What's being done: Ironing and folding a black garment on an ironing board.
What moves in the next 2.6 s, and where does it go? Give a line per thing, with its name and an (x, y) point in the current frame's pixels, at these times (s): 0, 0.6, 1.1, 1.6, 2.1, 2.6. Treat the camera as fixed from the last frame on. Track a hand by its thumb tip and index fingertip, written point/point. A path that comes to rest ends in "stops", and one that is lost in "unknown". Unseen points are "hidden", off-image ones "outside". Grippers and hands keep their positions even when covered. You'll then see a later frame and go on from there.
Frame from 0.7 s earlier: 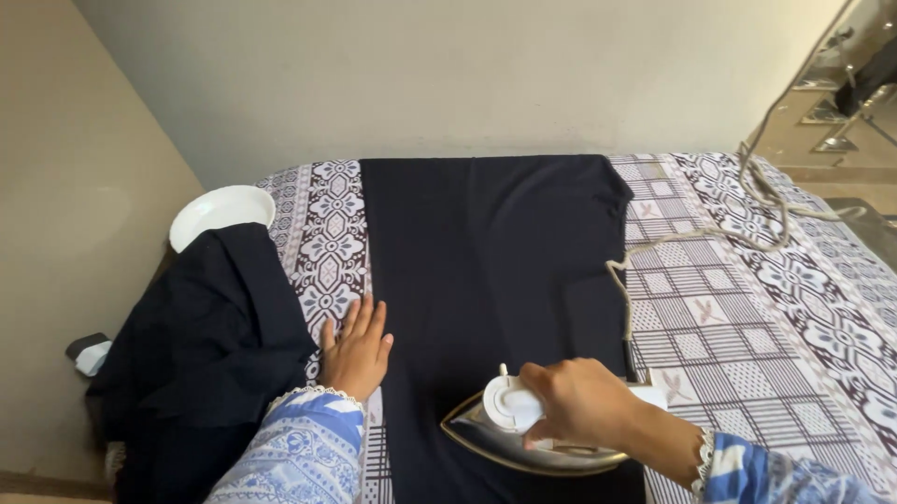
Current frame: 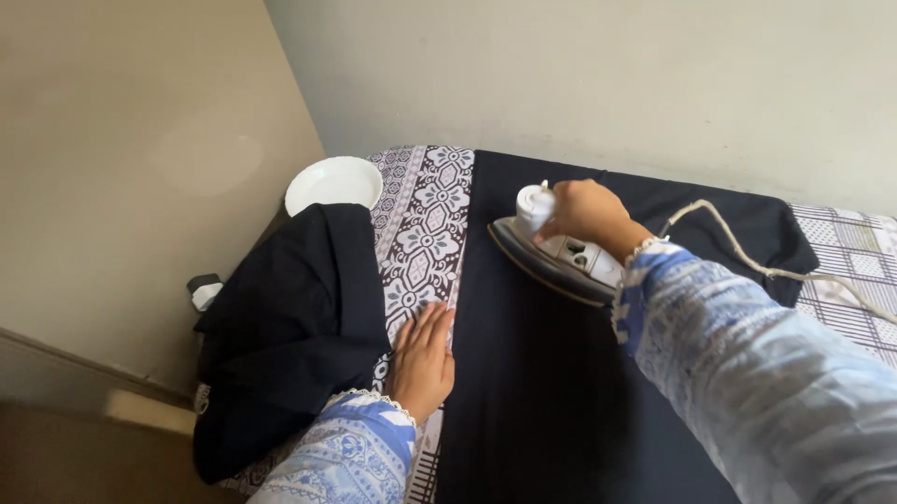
white electric iron: (563, 253) (589, 390) (719, 474) (798, 346) (853, 470) outside
left hand: (444, 349)/(448, 308) (460, 344)/(450, 308) (544, 369)/(528, 321) stops
right hand: (537, 245)/(557, 213) (553, 375)/(576, 329) (679, 429)/(742, 408) (786, 299)/(855, 296) (829, 406)/outside outside

